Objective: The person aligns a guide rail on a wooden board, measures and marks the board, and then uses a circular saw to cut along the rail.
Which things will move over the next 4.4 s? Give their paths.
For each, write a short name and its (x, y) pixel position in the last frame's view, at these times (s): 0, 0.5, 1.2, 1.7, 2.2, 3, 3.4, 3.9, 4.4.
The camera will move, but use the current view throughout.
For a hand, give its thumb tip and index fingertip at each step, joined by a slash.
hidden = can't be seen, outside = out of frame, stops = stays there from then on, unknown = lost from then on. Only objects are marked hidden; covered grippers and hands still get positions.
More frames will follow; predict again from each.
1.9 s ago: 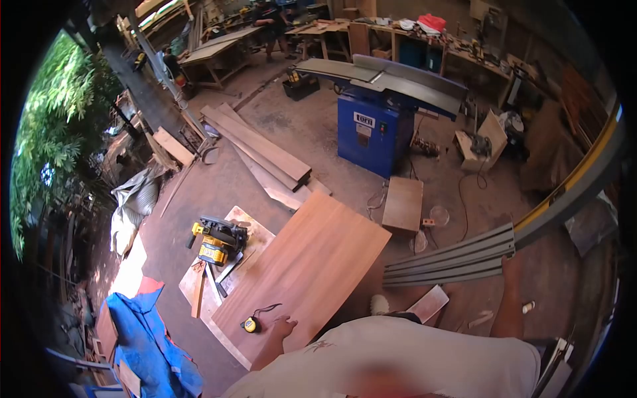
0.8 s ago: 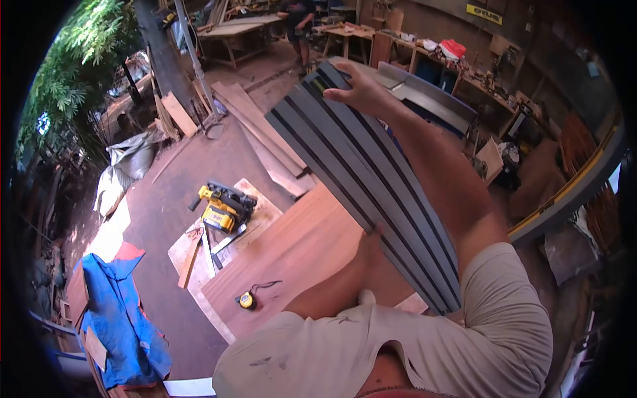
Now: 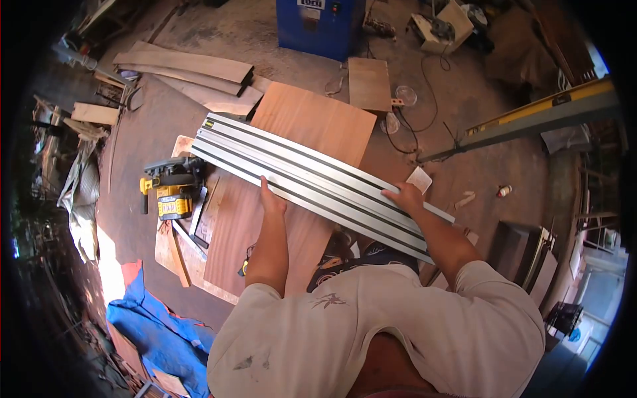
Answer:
aluminium guide rail with black stripes: (323, 184) (306, 171) (298, 170) (292, 168) (300, 172) (323, 187) (315, 183) (320, 158) (335, 70)
left hand: (262, 176)/(272, 170) (270, 175)/(271, 184) (239, 159)/(222, 161) (232, 160)/(220, 164) (232, 161)/(219, 166) (230, 168)/(221, 166) (240, 177)/(232, 170) (307, 172)/(316, 165) (321, 81)/(316, 85)
right hand: (383, 195)/(396, 190) (361, 182)/(372, 180) (363, 185)/(374, 182) (364, 186)/(376, 185) (378, 193)/(389, 190) (376, 193)/(386, 191) (375, 182)/(380, 189) (383, 166)/(394, 177) (357, 138)/(360, 147)

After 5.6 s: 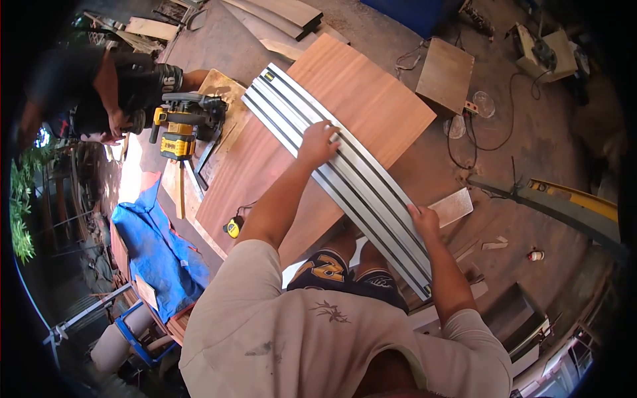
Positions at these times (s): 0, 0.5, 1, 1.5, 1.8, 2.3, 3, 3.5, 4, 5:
aluminium guide rail with black stripes: (353, 179) (331, 159) (318, 147) (317, 148) (337, 159) (478, 163) (346, 122) (335, 159) (330, 150) (337, 165)
left hand: (341, 148)/(341, 134) (255, 124)/(244, 122) (255, 122)/(248, 120) (253, 123)/(244, 119) (242, 127)/(234, 122) (396, 151)/(404, 96) (321, 141)/(332, 137) (257, 148)/(259, 151) (251, 116)/(241, 110) (248, 112)/(240, 111)
right hand: (409, 206)/(416, 213) (396, 195)/(403, 202) (386, 183)/(395, 191) (388, 183)/(396, 192) (392, 186)/(401, 196) (514, 120)/(539, 113) (400, 153)/(412, 157) (374, 174)/(386, 181) (376, 179)/(388, 179) (377, 179)/(390, 179)

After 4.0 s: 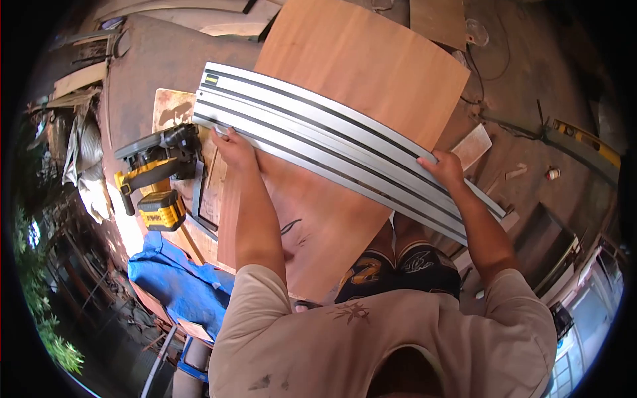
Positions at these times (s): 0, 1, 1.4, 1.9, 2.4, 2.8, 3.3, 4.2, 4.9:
aluminium guide rail with black stripes: (356, 142) (371, 158) (382, 165) (381, 165) (413, 157) (416, 133) (402, 127) (442, 141) (437, 142)
left hand: (233, 130)/(216, 128) (227, 128)/(215, 130) (225, 130)/(215, 130) (222, 138)/(205, 136) (263, 138)/(228, 129) (275, 131)/(240, 124) (278, 128)/(246, 117) (291, 125)/(267, 114) (311, 128)/(290, 113)
right hand: (419, 162)/(428, 156) (420, 162)/(432, 156) (422, 162)/(433, 156) (421, 161)/(427, 152) (439, 141)/(446, 142) (438, 117)/(449, 114) (426, 200)/(427, 198) (480, 175)/(468, 164) (471, 176)/(460, 165)

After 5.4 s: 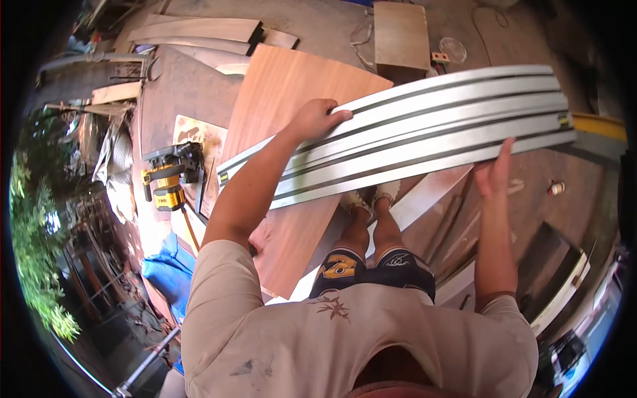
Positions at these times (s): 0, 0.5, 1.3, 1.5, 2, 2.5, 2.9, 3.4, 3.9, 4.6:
aluminium guide rail with black stripes: (398, 134) (349, 92) (318, 171) (315, 168) (298, 162) (297, 157) (297, 159) (297, 161) stops
left hand: (350, 116)/(335, 119) (301, 43)/(311, 62) (276, 175)/(286, 186) (226, 161)/(224, 166) (214, 154)/(204, 154) (216, 145)/(213, 147) stops
right hand: (512, 137)/(494, 122) (382, 131)/(375, 119) (408, 184)/(418, 187) (393, 179)/(404, 179) (356, 164)/(373, 166) (355, 168)/(364, 168) stops

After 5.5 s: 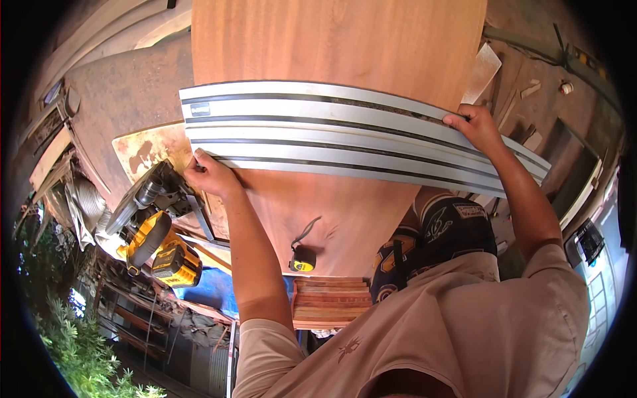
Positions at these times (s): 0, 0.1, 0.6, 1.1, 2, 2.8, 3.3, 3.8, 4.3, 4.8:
aluminium guide rail with black stripes: (383, 136) (385, 136) (379, 136) (365, 136) (346, 135) (349, 139) (351, 137) (353, 137) (369, 135) (388, 139)
right hand: (445, 120)/(451, 120) (444, 120)/(451, 121) (445, 120)/(452, 121) (447, 115)/(463, 99) (263, 140)/(241, 114) (262, 139)/(239, 115) (263, 140)/(241, 114) (262, 140)/(240, 114) (274, 143)/(253, 116) (355, 156)/(342, 128)

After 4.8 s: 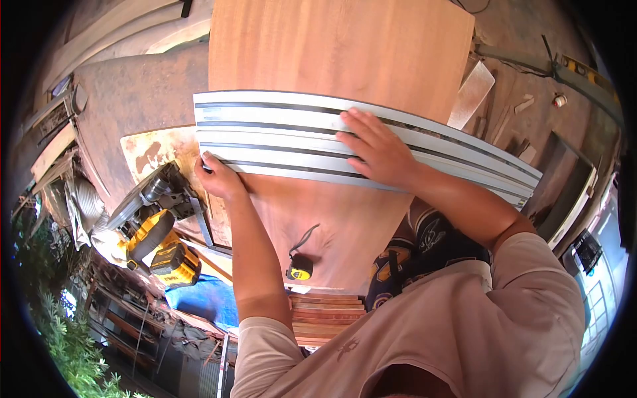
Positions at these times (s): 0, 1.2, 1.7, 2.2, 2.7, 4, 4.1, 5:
aluminium guide rail with black stripes: (383, 147) (404, 154) (387, 143) (368, 124) (383, 109) stops
yellow and black tape measure: (300, 268) (300, 268) (300, 268) (300, 268) (300, 268) (300, 268) (300, 268) (378, 294)
left hand: (205, 153)/(203, 157) (315, 163)/(281, 147) (334, 174)/(279, 150) (333, 175)/(279, 152) (348, 261)/(325, 258) (226, 260)/(213, 262) (245, 263)/(232, 261) (377, 296)/(367, 299)
right hand: (353, 163)/(342, 137) (363, 160)/(350, 136) (354, 160)/(340, 136) (349, 182)/(324, 154) (344, 177)/(321, 153) (331, 256)/(313, 243) (332, 258)/(314, 244) (390, 301)/(369, 294)

